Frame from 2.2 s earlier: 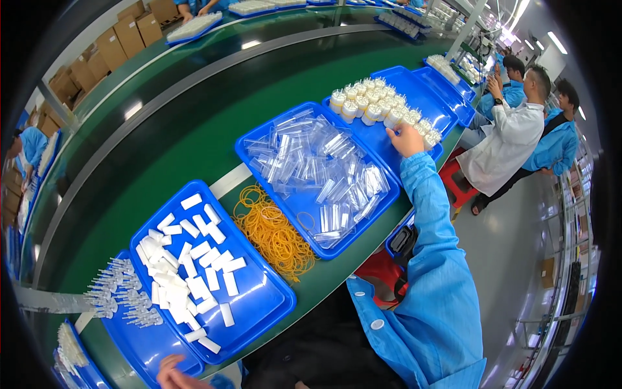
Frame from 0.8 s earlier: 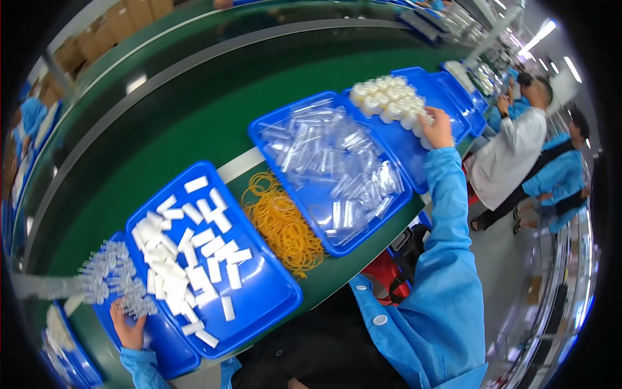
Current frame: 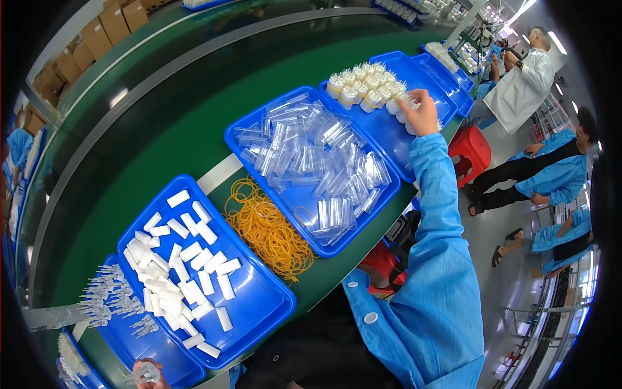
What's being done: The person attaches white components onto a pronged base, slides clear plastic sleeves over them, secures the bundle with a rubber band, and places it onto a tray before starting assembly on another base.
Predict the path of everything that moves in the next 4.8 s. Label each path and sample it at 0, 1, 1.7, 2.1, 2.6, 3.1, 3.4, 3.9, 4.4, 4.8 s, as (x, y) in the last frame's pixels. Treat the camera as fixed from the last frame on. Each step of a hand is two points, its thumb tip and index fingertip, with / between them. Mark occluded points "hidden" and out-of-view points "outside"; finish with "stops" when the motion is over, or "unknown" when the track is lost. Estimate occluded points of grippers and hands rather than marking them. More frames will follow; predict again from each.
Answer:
clear pronged base: (147, 372) (175, 371) (172, 365) (171, 360) (170, 354) (169, 353) (170, 350) (170, 346) (168, 342) (148, 348)
banded white bundle: hidden hidden (413, 124) (411, 121) (406, 122) (390, 117) (382, 114) (375, 111) stops
left hand: (153, 378)/(132, 356) (183, 382)/(167, 370) (175, 381)/(158, 349) (176, 381)/(161, 348) (166, 364)/(153, 334) (167, 365)/(153, 333) (166, 361)/(154, 331) (163, 356)/(153, 329) (163, 353)/(153, 325) (157, 361)/(140, 344)
right hand: (397, 102)/(412, 93) (427, 130)/(445, 129) (402, 132)/(421, 129) (393, 121)/(421, 120) (392, 121)/(412, 113) (375, 126)/(396, 120) (368, 121)/(391, 112) (369, 123)/(387, 121) (372, 127)/(390, 124) (383, 107)/(396, 98)

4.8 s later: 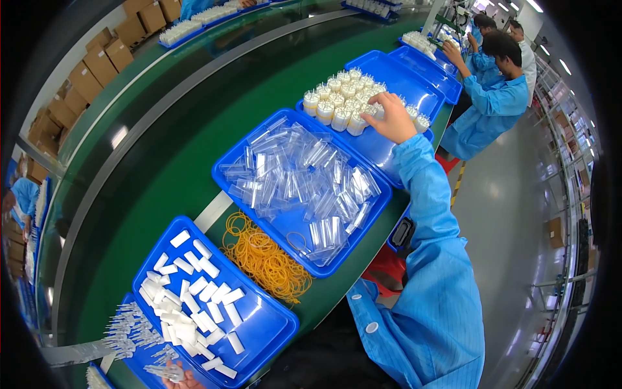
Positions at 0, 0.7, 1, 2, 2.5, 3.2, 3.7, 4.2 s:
banded white bundle: (357, 123) (357, 123) (357, 123) (357, 119) (355, 125) (353, 136) stops
left hand: (179, 384)/(163, 370) outside outside/(88, 380) (336, 130)/(344, 111) (328, 128)/(343, 114) (348, 111)/(356, 97) stops
right hand: (364, 115)/(375, 103) (396, 102)/(396, 93) (375, 118)/(370, 96) (358, 133)/(365, 108) (356, 138)/(359, 116) (354, 145)/(359, 126) (371, 122)/(379, 102) (364, 130)/(368, 115)

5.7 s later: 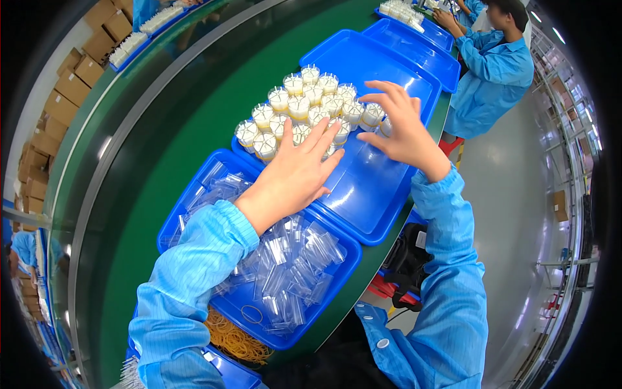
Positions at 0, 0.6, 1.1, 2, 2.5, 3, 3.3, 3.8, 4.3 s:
banded white bundle: hidden hidden hidden hidden hidden (419, 148) (383, 131) (349, 115) (350, 119)
banded white bundle: (387, 125) (387, 125) (387, 125) (387, 125) (387, 125) (387, 125) (390, 128) (394, 131) (398, 134)
left hand: (326, 188)/(339, 150) (347, 176)/(348, 150) (348, 179)/(349, 154) (343, 181)/(345, 156) (343, 183)/(347, 158) (336, 180)/(347, 157) (332, 178)/(345, 156) (333, 177)/(342, 157) (323, 175)/(340, 151)
right hand: (365, 137)/(364, 105) (356, 125)/(363, 94) (353, 120)/(368, 102) (360, 121)/(368, 97) (373, 131)/(387, 107) (412, 156)/(427, 142) (377, 144)/(390, 120) (356, 125)/(357, 103) (399, 131)/(417, 110)

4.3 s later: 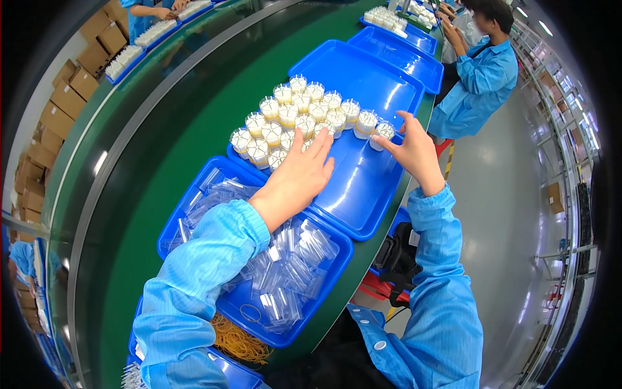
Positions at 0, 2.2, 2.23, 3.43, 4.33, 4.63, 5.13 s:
banded white bundle: (382, 135) (350, 137) stops
left hand: (314, 177)/(329, 155) (301, 181)/(297, 167) (301, 180)/(297, 166) outside outside outside (189, 316)/(189, 304)
right hand: (385, 133)/(401, 112) (348, 148)/(358, 126) (349, 148)/(358, 126) (373, 168)/(381, 160) (309, 204)/(310, 194) (254, 174)/(251, 160) (245, 171)/(256, 162)

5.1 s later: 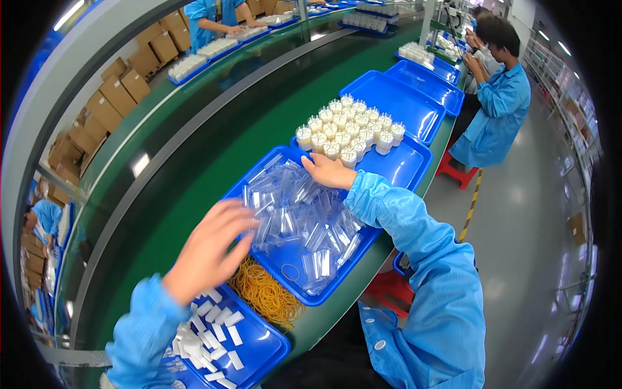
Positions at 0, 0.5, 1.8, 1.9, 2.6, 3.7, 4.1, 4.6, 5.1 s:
left hand: (246, 243)/(251, 229) (301, 163)/(284, 133) (323, 166)/(311, 161) (325, 168)/(315, 162) (327, 165)/(314, 164) (311, 160)/(310, 141) (161, 275)/(148, 247) outside outside
right hand: (300, 159)/(306, 158) (334, 167)/(330, 159) (365, 166)/(370, 159) (364, 167)/(368, 159) (342, 178)/(355, 168) (338, 175)/(353, 169) (340, 176)/(356, 168) (365, 209)/(362, 204) (278, 287)/(272, 282)

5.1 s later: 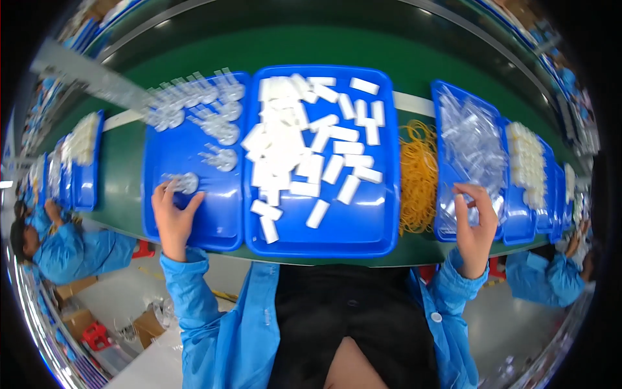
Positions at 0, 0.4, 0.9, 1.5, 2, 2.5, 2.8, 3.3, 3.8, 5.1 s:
clear pronged base: (182, 183) (194, 229) (335, 232) (344, 191) (342, 193) (343, 206) (345, 208) (346, 205) (347, 205) (334, 211)
white wedge component: (367, 174) (367, 174) (359, 183) (404, 200) (404, 201) (413, 211) (406, 220) (404, 204) (397, 210) (333, 230)
left hand: (195, 196)/(177, 182) (202, 245)/(186, 210) (315, 280)/(326, 225) (327, 234)/(319, 187) (324, 227)/(319, 189) (328, 234)/(319, 194) (329, 239)/(322, 202) (331, 248)/(323, 207) (336, 247)/(329, 214) (311, 242)/(313, 206)
right hand: (459, 198)/(461, 190) (443, 204)/(450, 193) (373, 198)/(372, 184) (418, 198)/(410, 188) (412, 209)/(410, 193) (422, 219)/(425, 205) (408, 239)/(409, 218) (418, 204)/(409, 193) (412, 204)/(400, 199) (387, 186)/(390, 170)

